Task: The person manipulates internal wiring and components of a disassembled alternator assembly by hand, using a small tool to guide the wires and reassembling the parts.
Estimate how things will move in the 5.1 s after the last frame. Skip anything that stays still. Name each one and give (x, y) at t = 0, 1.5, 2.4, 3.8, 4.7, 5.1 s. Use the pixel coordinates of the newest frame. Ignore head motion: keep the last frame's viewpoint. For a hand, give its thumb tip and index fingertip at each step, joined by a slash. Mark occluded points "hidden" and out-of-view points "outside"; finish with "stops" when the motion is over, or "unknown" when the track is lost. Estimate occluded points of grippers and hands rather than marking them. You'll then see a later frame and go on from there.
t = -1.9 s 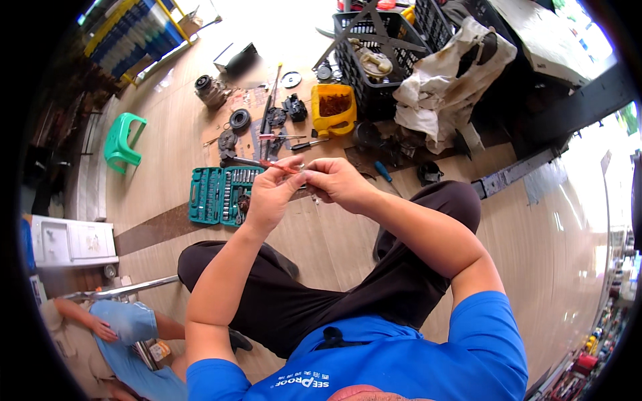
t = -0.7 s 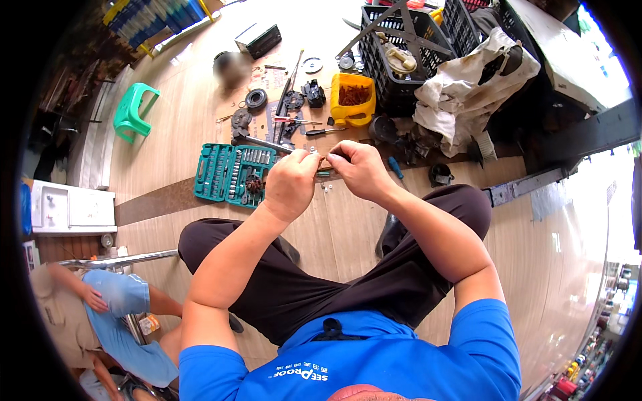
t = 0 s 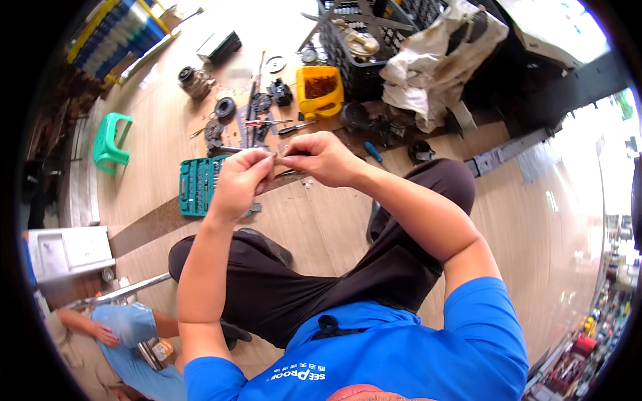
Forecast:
left hand: (270, 159)/(276, 162) (275, 155)/(278, 158) (285, 160)/(291, 157) (279, 156)/(281, 160) stops
right hand: (284, 162)/(287, 164) (284, 151)/(285, 156) (292, 154)/(285, 150) (284, 145)/(286, 143) (282, 153)/(283, 149) (283, 153)/(289, 146)

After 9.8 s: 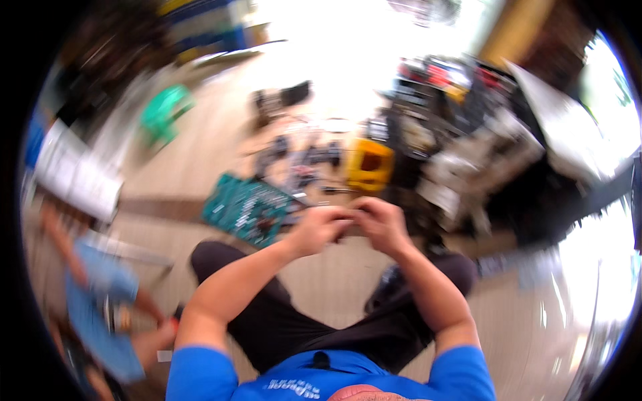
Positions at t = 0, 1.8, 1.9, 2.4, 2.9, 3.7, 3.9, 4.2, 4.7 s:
small slim reddish-brown part with metal tip: hidden (365, 217) (364, 217) (370, 209) (368, 211) (359, 204) (361, 208) (368, 207) (363, 209)

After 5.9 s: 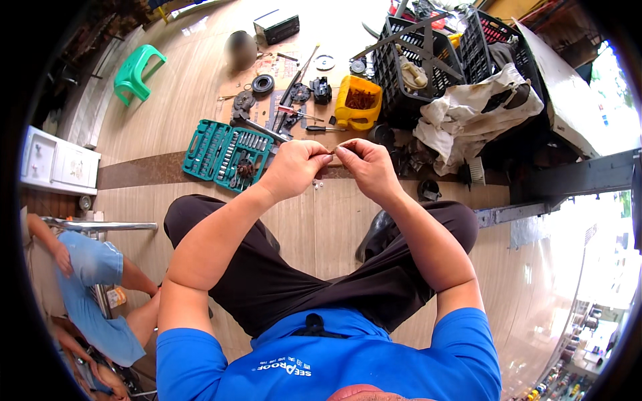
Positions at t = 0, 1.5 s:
left hand: (329, 157)/(329, 163) (325, 152)/(325, 147)

